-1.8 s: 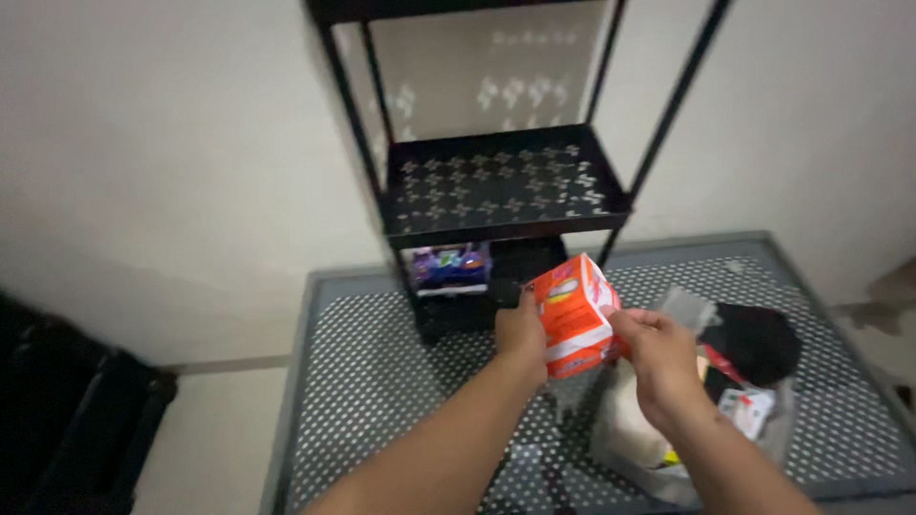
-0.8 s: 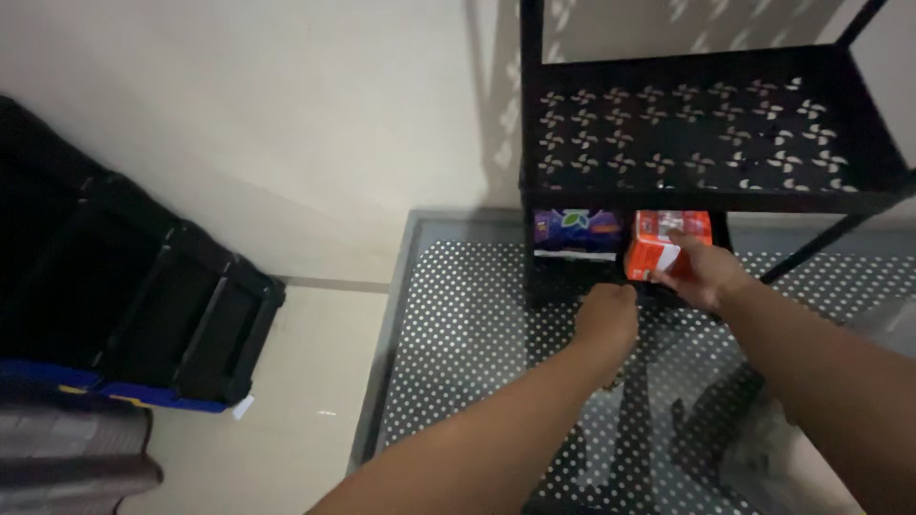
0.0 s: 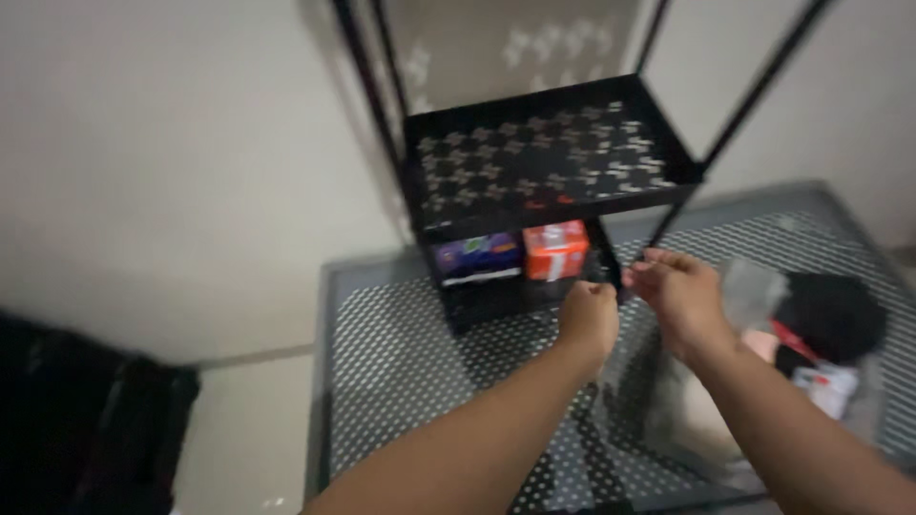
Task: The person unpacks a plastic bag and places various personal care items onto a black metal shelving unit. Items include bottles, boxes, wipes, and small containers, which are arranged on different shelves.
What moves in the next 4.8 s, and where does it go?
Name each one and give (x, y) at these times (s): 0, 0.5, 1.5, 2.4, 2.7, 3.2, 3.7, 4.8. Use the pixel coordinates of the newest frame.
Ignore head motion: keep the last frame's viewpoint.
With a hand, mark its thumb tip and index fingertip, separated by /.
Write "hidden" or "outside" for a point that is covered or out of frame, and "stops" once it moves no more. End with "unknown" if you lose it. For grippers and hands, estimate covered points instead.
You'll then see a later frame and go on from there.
stack of pink and yellow sachets: (723, 389) (723, 389) (765, 365) (856, 319) (752, 274) (552, 163) (484, 123) (484, 117)
left hand: (608, 285)/(607, 294) (770, 313)/(765, 313) (789, 332)/(784, 344) (830, 251)/(841, 259) (717, 210)/(730, 208) (527, 136)/(538, 142) (443, 207)/(453, 222) (446, 220)/(455, 240)
right hand: (653, 264)/(645, 259) (789, 397)/(783, 395) (732, 392)/(722, 382) (896, 335)/(859, 323) (825, 291)/(792, 265) (582, 172)/(574, 168) (502, 130)/(496, 126) (467, 155)/(450, 157)

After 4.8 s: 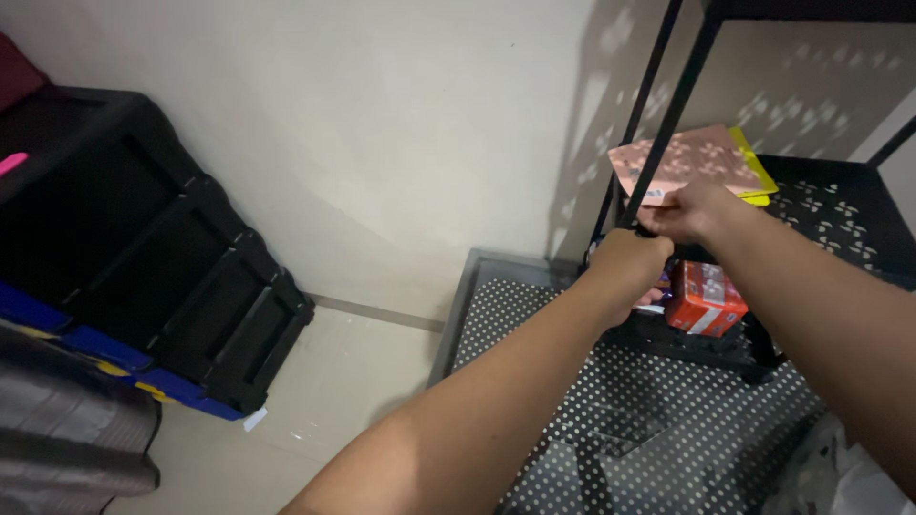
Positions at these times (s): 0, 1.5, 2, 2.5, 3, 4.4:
stack of pink and yellow sachets: (693, 169) (688, 194) stops
small white and red packet: outside outside outside outside hidden (804, 185)
translucent plastic bag: (844, 475) (844, 475) (844, 475) outside outside outside
left hand: (669, 244)/(663, 265) (819, 304)/(800, 318) outside outside outside (697, 240)/(704, 245)
right hand: (661, 198)/(642, 195) (838, 229)/(825, 224) outside outside outside (787, 194)/(835, 198)

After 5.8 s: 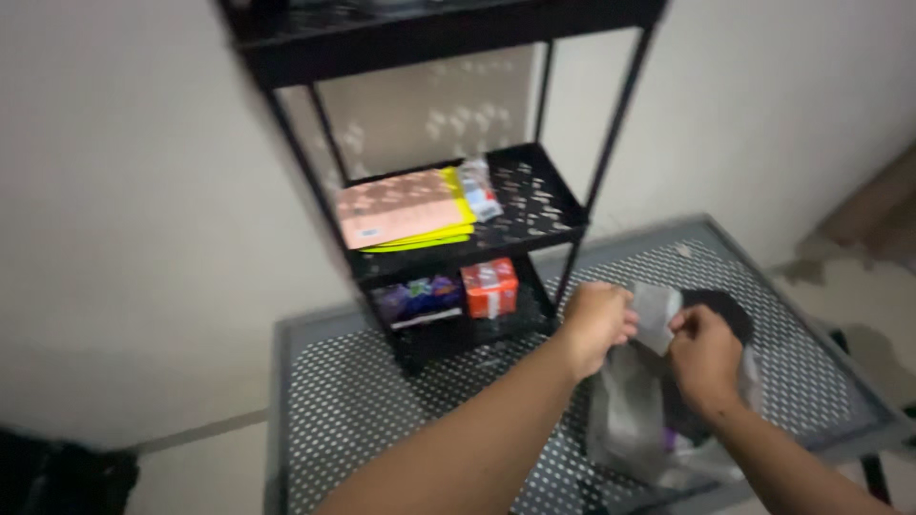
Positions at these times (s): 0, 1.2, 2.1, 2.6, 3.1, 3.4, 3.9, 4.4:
black mesh pouch: hidden (679, 378) (740, 361) (749, 333) (615, 358) (555, 363) (478, 360) (483, 351)
left hand: (628, 294)/(634, 300) (664, 360)/(640, 337) (674, 359)/(678, 352) (674, 371)/(667, 353) (588, 377)/(588, 355) (523, 351)/(522, 332) (454, 335)/(457, 319) (452, 348)/(450, 348)
right hand: (687, 329)/(679, 323) (666, 433)/(702, 376) (776, 381)/(769, 383) (803, 339)/(781, 333) (658, 339)/(631, 319) (593, 317)/(574, 364) (496, 326)/(508, 326) (499, 341)/(504, 331)

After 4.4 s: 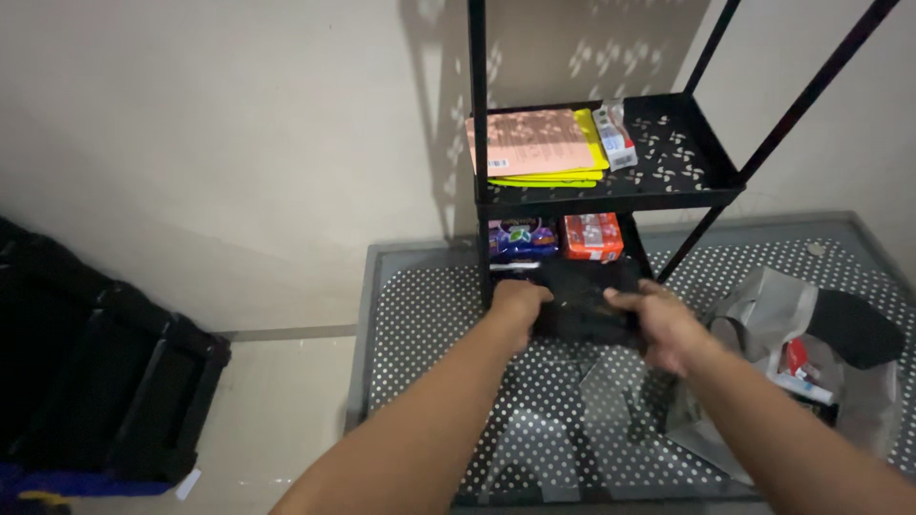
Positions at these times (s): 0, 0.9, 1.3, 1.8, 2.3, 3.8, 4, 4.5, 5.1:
black mesh pouch: (587, 302) (635, 272) (635, 271) (628, 268) (639, 248) stops
white bottle: hidden hidden hidden hidden hidden hidden hidden (681, 369) (705, 269)
translucent plastic bag: (780, 383) (780, 383) (780, 383) (780, 383) (780, 383) (757, 363) (744, 367) (708, 369) (820, 399)
left hand: (553, 293)/(549, 293) (587, 301)/(586, 301) (589, 297)/(582, 295) (600, 290)/(598, 292) (655, 302)/(658, 306) (727, 396)/(667, 371) (679, 379)/(641, 351) (621, 348)/(603, 330) (732, 273)/(720, 271)
right hand: (610, 293)/(612, 286) (639, 231)/(640, 225) (641, 226)/(644, 225) (631, 247)/(642, 246) (703, 294)/(695, 289) (706, 420)/(707, 408) (687, 404)/(690, 394) (717, 381)/(718, 363) (767, 303)/(726, 300)

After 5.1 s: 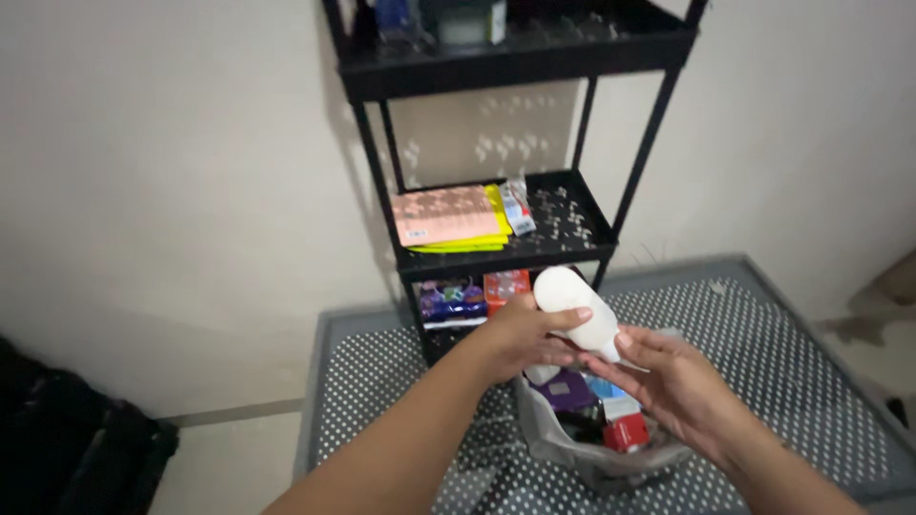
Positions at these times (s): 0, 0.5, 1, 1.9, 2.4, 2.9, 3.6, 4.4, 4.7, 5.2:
white bottle: (577, 312) (519, 210) (442, 36) (378, 6) outside stops
flat purple case: (567, 391) (567, 391) (567, 391) (567, 391) (567, 391) (567, 391) (567, 391) (567, 391) (545, 400) (538, 395)
translucent plastic bag: (601, 412) (601, 412) (601, 412) (601, 412) (601, 412) (601, 412) (601, 412) (597, 395) (595, 393) (596, 406)
left hand: (588, 313)/(589, 313) (540, 215)/(531, 194) (410, 74)/(415, 86) (328, 121)/(331, 116) (342, 134)/(345, 129) (394, 155)/(398, 150) (558, 308)/(556, 312) (553, 375)/(549, 382) (542, 374)/(541, 380) (537, 372)/(536, 368)
right hand: (623, 337)/(599, 337) (518, 249)/(525, 219) (437, 93)/(454, 62) (389, 31)/outside (395, 14)/outside outside (588, 287)/(593, 294) (567, 433)/(557, 383) (564, 427)/(558, 390) (579, 409)/(578, 395)

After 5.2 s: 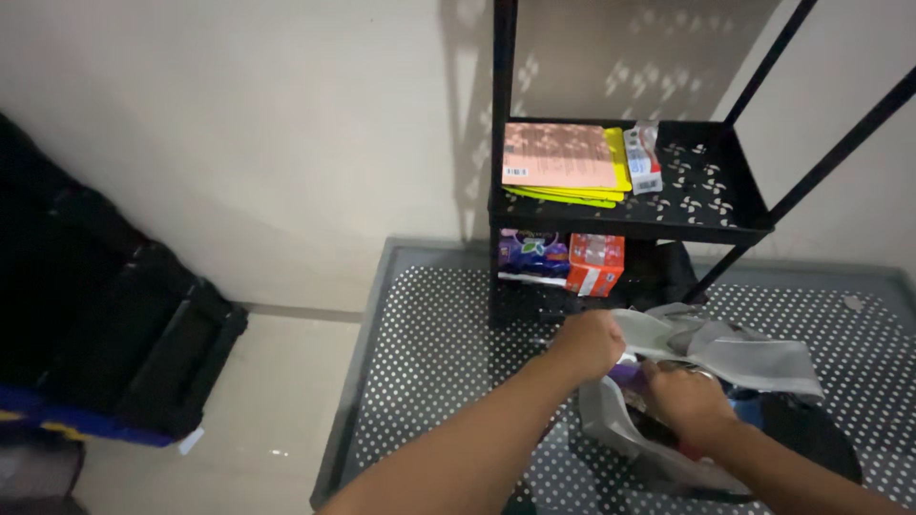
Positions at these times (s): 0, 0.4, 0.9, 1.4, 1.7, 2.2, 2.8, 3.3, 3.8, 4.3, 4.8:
flat purple case: (627, 373) (622, 389) (613, 265) (701, 20) outside outside outside outside outside hidden hidden
translucent plastic bag: (694, 401) (690, 398) (703, 374) (703, 374) (703, 374) (703, 374) (703, 374) (703, 374) (703, 374) (726, 396) (717, 401)
left hand: (618, 342)/(616, 338) (604, 365)/(613, 322) (596, 249)/(605, 239) (638, 28)/(635, 56) outside outside (857, 6)/(848, 24) (800, 128)/(789, 145) (666, 320)/(664, 328) (661, 390)/(657, 375) (661, 379)/(685, 345)
right hand: (654, 391)/(656, 376) (642, 380)/(648, 368) (636, 236)/(647, 233) (736, 104)/(777, 10) outside outside outside outside (747, 312)/(734, 314) (720, 456)/(714, 390) (735, 409)/(742, 378)

